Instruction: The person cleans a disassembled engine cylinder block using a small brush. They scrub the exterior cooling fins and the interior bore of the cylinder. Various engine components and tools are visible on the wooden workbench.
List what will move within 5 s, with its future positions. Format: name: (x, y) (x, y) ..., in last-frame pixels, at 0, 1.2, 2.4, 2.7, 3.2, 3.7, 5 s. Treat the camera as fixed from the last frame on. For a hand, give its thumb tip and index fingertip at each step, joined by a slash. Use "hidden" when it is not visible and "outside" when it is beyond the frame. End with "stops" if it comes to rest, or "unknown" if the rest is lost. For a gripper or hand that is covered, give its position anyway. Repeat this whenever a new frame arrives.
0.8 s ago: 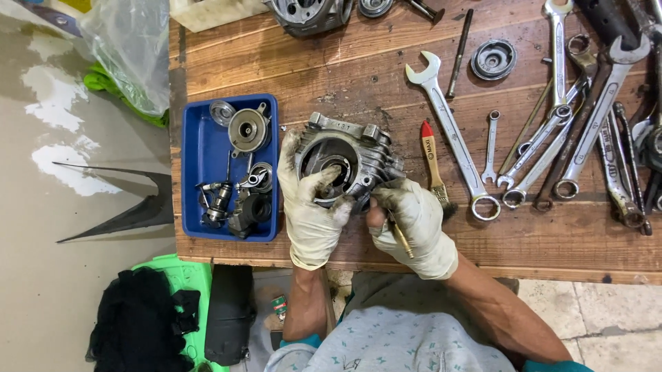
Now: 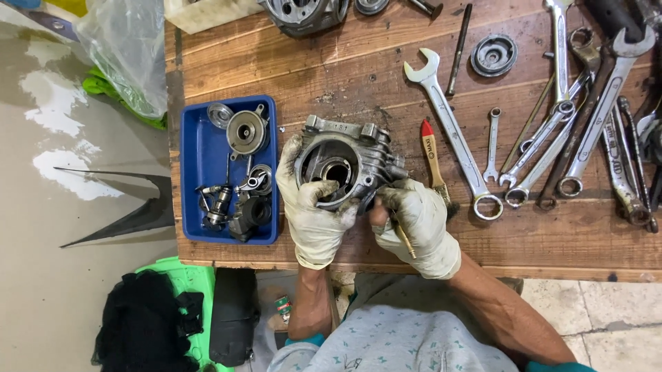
gray metal engine cylinder head: (344, 165) (348, 162) (346, 163) (345, 158) (353, 132) (351, 121) (351, 120)
thin brass-handled cleaning tool: (401, 234) (419, 220) (417, 222) (431, 208) (443, 151) (424, 149) (426, 118)
left hand: (358, 178)/(330, 183) (367, 175)/(339, 176) (364, 178)/(340, 185) (368, 172)/(337, 180) (366, 133)/(337, 134) (369, 116)/(336, 115) (369, 120)/(339, 115)
right hand: (372, 202)/(375, 205) (385, 186)/(388, 186) (387, 183)/(393, 192) (395, 178)/(399, 182) (404, 134)/(407, 126) (402, 136)/(391, 122) (394, 115)/(396, 102)

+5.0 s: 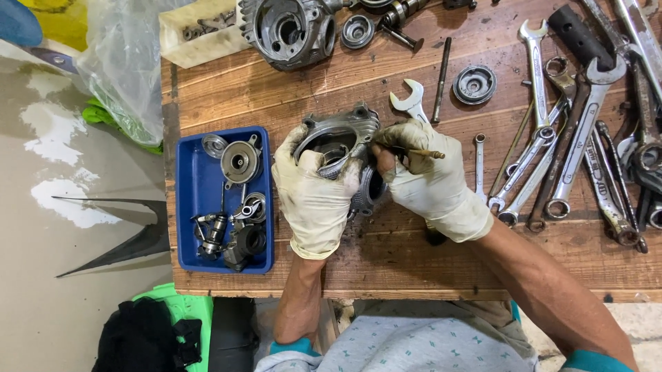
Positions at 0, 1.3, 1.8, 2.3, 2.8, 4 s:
thin brass-handled cleaning tool: (411, 150) (404, 161) (397, 178) (415, 160) (408, 174) (407, 177)
left hand: (357, 152)/(328, 149) (359, 157)/(325, 144) (356, 160)/(329, 154) (358, 166)/(326, 152) (360, 162)/(327, 149) (356, 168)/(332, 160)
right hand: (381, 148)/(382, 136) (374, 143)/(379, 135) (379, 164)/(367, 154) (378, 152)/(381, 138) (381, 155)/(378, 155) (373, 159)/(371, 156)

